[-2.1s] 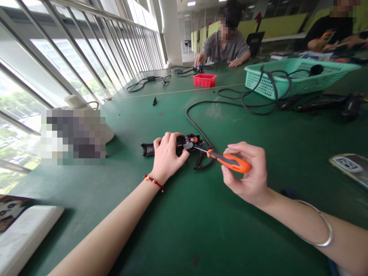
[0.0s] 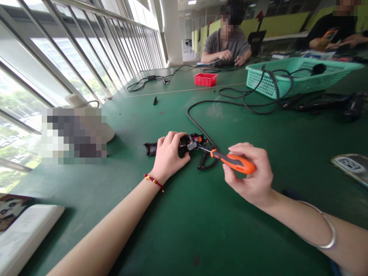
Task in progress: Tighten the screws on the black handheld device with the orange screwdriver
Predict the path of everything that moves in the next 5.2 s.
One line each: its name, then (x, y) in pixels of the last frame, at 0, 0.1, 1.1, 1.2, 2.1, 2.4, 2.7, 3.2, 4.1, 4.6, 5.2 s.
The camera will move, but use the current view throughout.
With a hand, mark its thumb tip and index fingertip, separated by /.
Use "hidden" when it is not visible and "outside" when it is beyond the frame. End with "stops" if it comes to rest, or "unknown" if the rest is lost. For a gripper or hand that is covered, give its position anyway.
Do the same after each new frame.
orange and black screwdriver: (228, 159) (230, 157) (229, 159) (229, 157) (230, 162) (227, 161) (228, 154) (228, 150) (231, 161) (230, 165) (231, 164)
right hand: (224, 167)/(231, 152) (225, 166)/(232, 151) (222, 162)/(225, 153) (223, 162)/(226, 154) (228, 163)/(222, 164) (224, 164)/(223, 156) (226, 163)/(231, 148) (230, 150)/(231, 141) (235, 171)/(241, 158) (232, 171)/(234, 161) (233, 170)/(234, 161)

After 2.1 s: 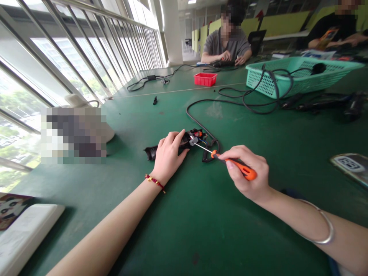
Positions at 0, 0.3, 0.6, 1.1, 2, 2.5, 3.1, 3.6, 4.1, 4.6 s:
orange and black screwdriver: (229, 162) (227, 160) (228, 153) (228, 149) (230, 160) (230, 164) (231, 164) (231, 163) stops
left hand: (186, 149)/(185, 130) (186, 149)/(186, 131) (185, 149)/(186, 131) (185, 149)/(185, 131) (187, 150)/(188, 134) (187, 149)/(187, 134) (188, 148)/(188, 134) (187, 148)/(187, 134) (186, 148)/(187, 133) (186, 148)/(188, 137)
right hand: (228, 163)/(222, 163) (224, 163)/(223, 155) (225, 162)/(231, 148) (230, 150)/(231, 140) (235, 170)/(241, 157) (231, 170)/(234, 160) (233, 169)/(234, 160) (232, 169)/(234, 159) (233, 170)/(237, 153) (231, 168)/(233, 155)

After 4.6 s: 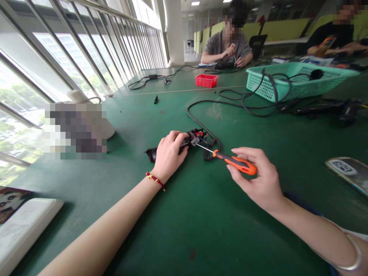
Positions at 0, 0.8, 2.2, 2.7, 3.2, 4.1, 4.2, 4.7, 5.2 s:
orange and black screwdriver: (229, 160) (229, 158) (231, 155) (232, 157) (234, 152) (229, 156) (229, 156) (229, 162) (225, 165)
right hand: (229, 167)/(232, 155) (230, 166)/(232, 154) (238, 160)/(237, 146) (235, 166)/(241, 149) (240, 160)/(245, 143) (234, 168)/(241, 151) (235, 168)/(242, 152) (233, 166)/(232, 159) (227, 174)/(220, 163)

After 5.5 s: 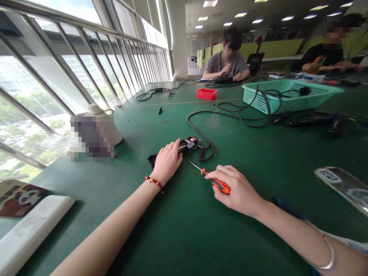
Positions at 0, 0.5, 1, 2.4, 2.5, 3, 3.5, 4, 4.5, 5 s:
orange and black screwdriver: (212, 179) (208, 183) (208, 183) (227, 151) (225, 152) (222, 154) (225, 157) (222, 153) (218, 156) (217, 156)
black corded handheld device: (177, 151) (134, 148) (105, 149) (189, 158) (189, 156) (189, 154) (188, 154) (189, 154) (186, 156) (186, 156)
left hand: (180, 154)/(180, 140) (143, 152)/(135, 148) (123, 150)/(111, 144) (194, 164)/(197, 150) (191, 161)/(194, 148) (148, 147)/(149, 142) (137, 155)/(139, 157) (174, 171)/(175, 170) (190, 161)/(192, 161) (192, 159)/(196, 156)
right hand: (216, 185)/(206, 181) (214, 192)/(204, 185) (214, 192)/(204, 185) (228, 162)/(223, 153) (224, 166)/(220, 153) (222, 169)/(218, 159) (220, 170)/(223, 163) (225, 168)/(220, 158) (222, 174)/(215, 163) (221, 175)/(214, 163)

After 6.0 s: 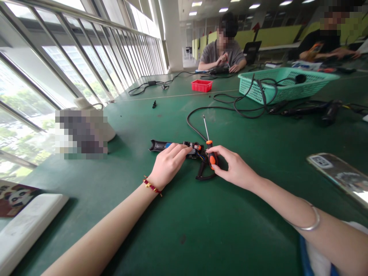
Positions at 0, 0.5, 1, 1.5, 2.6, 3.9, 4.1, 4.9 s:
orange and black screwdriver: (210, 148) (210, 148) (210, 148) (213, 145) (224, 141) (222, 131) (219, 127) hidden
left hand: (186, 154)/(193, 150) (190, 155)/(196, 149) (196, 154)/(196, 153) (193, 156)/(197, 152) (182, 150)/(178, 139) (178, 150)/(179, 139) stops
right hand: (215, 166)/(207, 155) (215, 166)/(207, 155) (214, 165)/(207, 155) (212, 169)/(208, 147) (226, 146)/(231, 137) (221, 125)/(230, 133) (217, 128)/(219, 121) unknown

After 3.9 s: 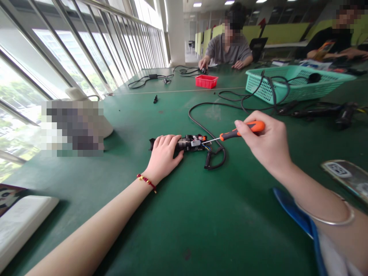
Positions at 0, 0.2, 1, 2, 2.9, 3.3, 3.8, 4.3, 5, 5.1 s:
orange and black screwdriver: (236, 133) (232, 127) hidden (231, 143) (230, 126) (231, 130) (231, 135) (230, 130) (228, 130) (227, 125)
right hand: (236, 125)/(245, 135) (230, 129)/(233, 120) unknown

